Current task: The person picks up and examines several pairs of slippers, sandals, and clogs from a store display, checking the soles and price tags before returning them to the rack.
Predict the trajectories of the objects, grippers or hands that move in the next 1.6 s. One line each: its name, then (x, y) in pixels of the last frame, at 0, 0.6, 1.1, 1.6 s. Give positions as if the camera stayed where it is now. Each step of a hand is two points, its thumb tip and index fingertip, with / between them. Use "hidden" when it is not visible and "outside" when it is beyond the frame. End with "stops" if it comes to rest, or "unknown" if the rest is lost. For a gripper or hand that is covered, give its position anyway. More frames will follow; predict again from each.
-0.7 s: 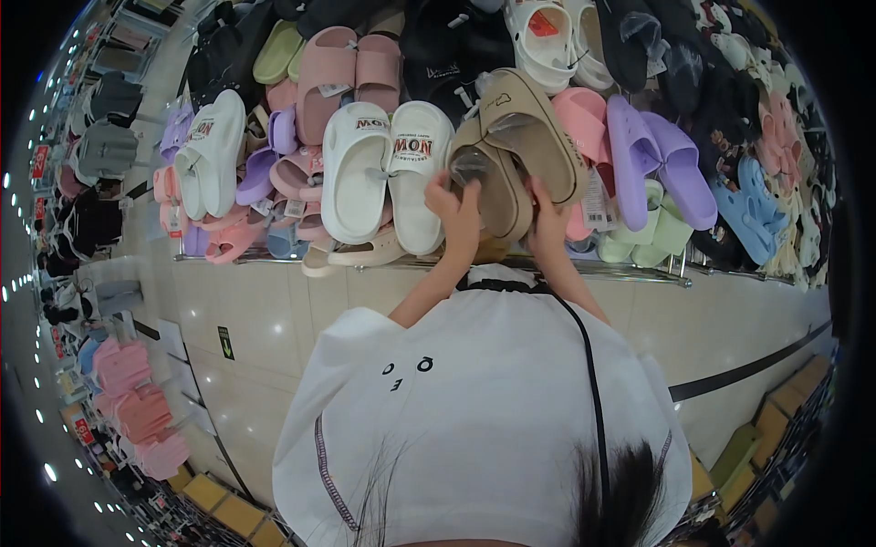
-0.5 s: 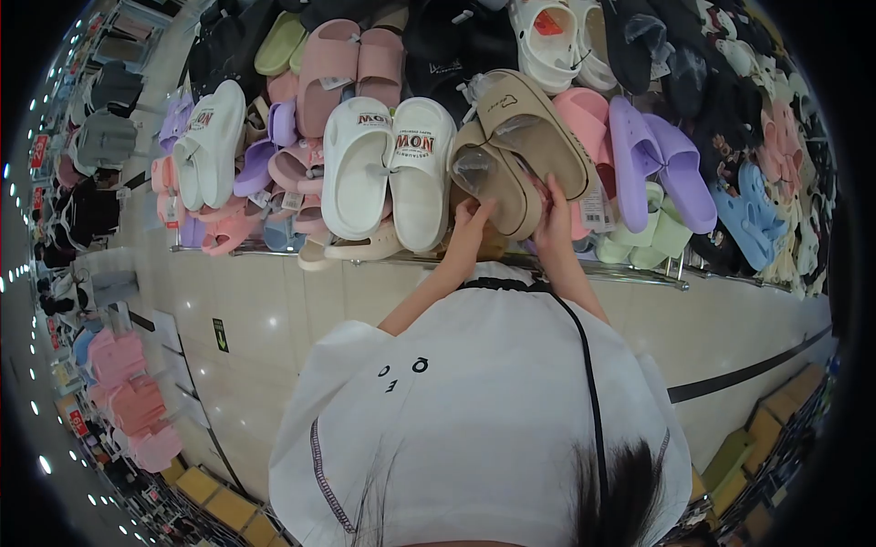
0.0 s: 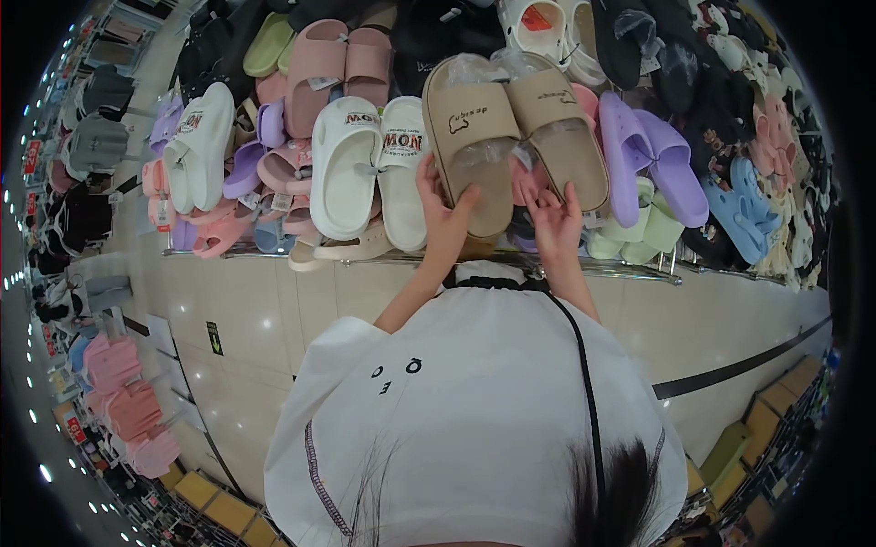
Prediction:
pair of tan slide slippers: (509, 134) (483, 132) (448, 134) (454, 124)
left hand: (477, 189)/(434, 157) (440, 174)/(404, 146) (429, 163)/(390, 139) (437, 154)/(407, 139)
right hand: (567, 188)/(560, 180) (536, 196)/(544, 178) (471, 190)/(458, 194) (468, 178)/(453, 192)

